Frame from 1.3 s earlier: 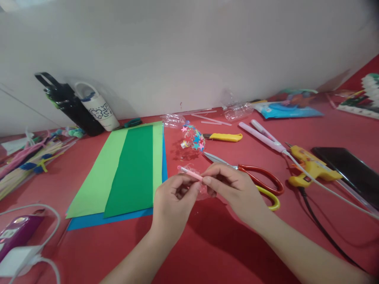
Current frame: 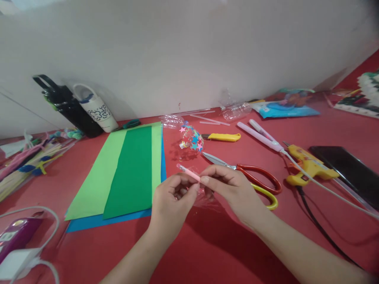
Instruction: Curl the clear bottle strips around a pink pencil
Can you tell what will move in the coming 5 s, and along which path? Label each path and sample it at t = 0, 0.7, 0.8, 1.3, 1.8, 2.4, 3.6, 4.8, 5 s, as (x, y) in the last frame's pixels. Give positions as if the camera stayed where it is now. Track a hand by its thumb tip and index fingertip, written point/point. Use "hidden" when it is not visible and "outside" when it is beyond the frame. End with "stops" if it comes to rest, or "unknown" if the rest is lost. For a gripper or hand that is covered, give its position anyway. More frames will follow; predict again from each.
right hand: (199, 178)/(202, 184) (200, 181)/(198, 190) (201, 182)/(198, 192) (201, 181)/(197, 188) (202, 182)/(199, 190) (201, 181)/(197, 189) (202, 180)/(200, 187) (201, 181)/(197, 188) (201, 181)/(199, 190)

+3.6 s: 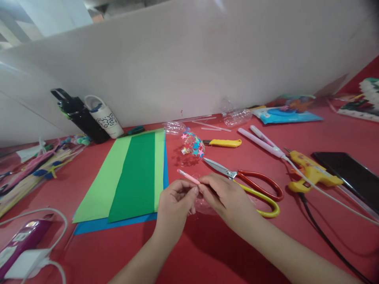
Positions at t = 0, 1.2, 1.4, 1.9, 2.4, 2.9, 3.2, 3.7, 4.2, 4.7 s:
plain clear bottle piece cut into strips: (201, 197) (200, 199) (200, 199) (201, 194) (199, 189) (198, 186) (199, 187) (198, 189) stops
right hand: (202, 185)/(201, 192) (201, 186)/(198, 194) (201, 187)/(200, 195) (203, 184)/(201, 195) (202, 184)/(199, 196) (198, 186)/(199, 199) (200, 183)/(202, 199) (205, 184)/(196, 186) (204, 184)/(194, 185) (204, 185)/(193, 185)

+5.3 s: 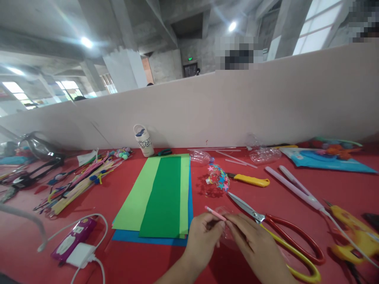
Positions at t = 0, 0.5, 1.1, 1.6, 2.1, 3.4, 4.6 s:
right hand: (234, 222)/(222, 220) (232, 224)/(224, 223) (229, 220)/(227, 225) (231, 221)/(228, 227) (231, 224)/(229, 231) (231, 221)/(228, 229) (229, 221)/(225, 225)

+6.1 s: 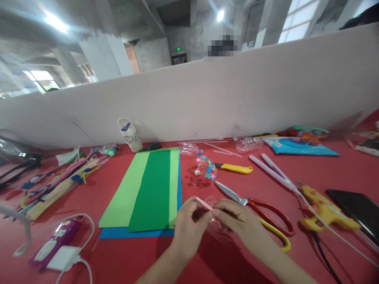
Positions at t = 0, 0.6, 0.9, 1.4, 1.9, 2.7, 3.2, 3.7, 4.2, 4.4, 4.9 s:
pink pencil: (205, 204) (204, 207) (203, 206) (204, 206) (206, 207) (205, 210) (206, 208) (207, 203) (210, 200) (209, 200) (230, 188)
plain clear bottle piece cut into strips: (215, 219) (216, 220) (214, 219) (214, 217) (215, 219) (215, 217) (213, 217) (216, 220) (217, 220) (216, 217) (215, 209)
right hand: (211, 209)/(219, 222) (214, 209)/(219, 225) (212, 209)/(217, 223) (212, 213)/(217, 219) (212, 210)/(219, 221) (214, 215)/(218, 226) (214, 212)/(218, 224) (219, 206)/(224, 226) (218, 205)/(221, 215) (219, 206)/(219, 211) (231, 198)/(228, 200)

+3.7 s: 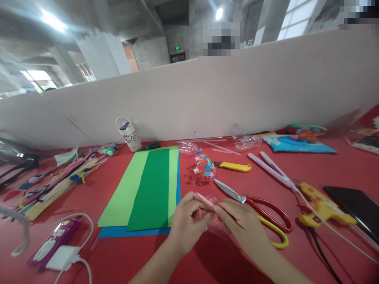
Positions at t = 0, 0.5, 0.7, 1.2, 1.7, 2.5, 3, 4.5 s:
pink pencil: (205, 201) (208, 198) (208, 198) (229, 186) (216, 197) (236, 187) (232, 187) (223, 214)
plain clear bottle piece cut into strips: (214, 218) (215, 217) (214, 215) (214, 207) (217, 211) (219, 207) (218, 207) (215, 212)
right hand: (217, 203)/(222, 223) (216, 203)/(220, 213) (217, 204)/(217, 209) (229, 196)/(226, 198) (223, 203)/(218, 202) (233, 190)/(230, 192) (229, 196)/(228, 200) (226, 208)/(222, 210)

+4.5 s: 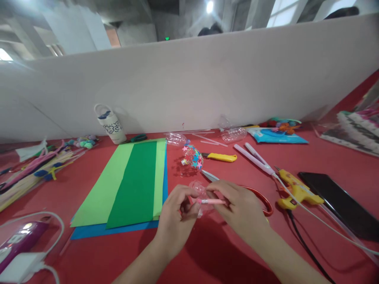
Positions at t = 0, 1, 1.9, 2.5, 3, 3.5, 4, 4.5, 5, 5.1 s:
pink pencil: (210, 202) (208, 194) (186, 191) (190, 193) (186, 183) (184, 184) (186, 195) stops
plain clear bottle piece cut into strips: (202, 201) (199, 208) (191, 203) (195, 199) (193, 194) (191, 195) (191, 201) (192, 198) stops
left hand: (195, 203)/(198, 200) (200, 201)/(198, 203) (196, 197)/(193, 202) (197, 197)/(197, 202) (199, 186)/(193, 194) (196, 184)/(189, 194) (197, 195)/(193, 204) (197, 199)/(193, 201) stops
right hand: (213, 196)/(208, 199) (202, 199)/(204, 200) (203, 198)/(199, 203) (203, 194)/(204, 203) (199, 184)/(200, 194) (199, 191)/(194, 197) (198, 199)/(196, 206) (202, 201)/(195, 203) stops

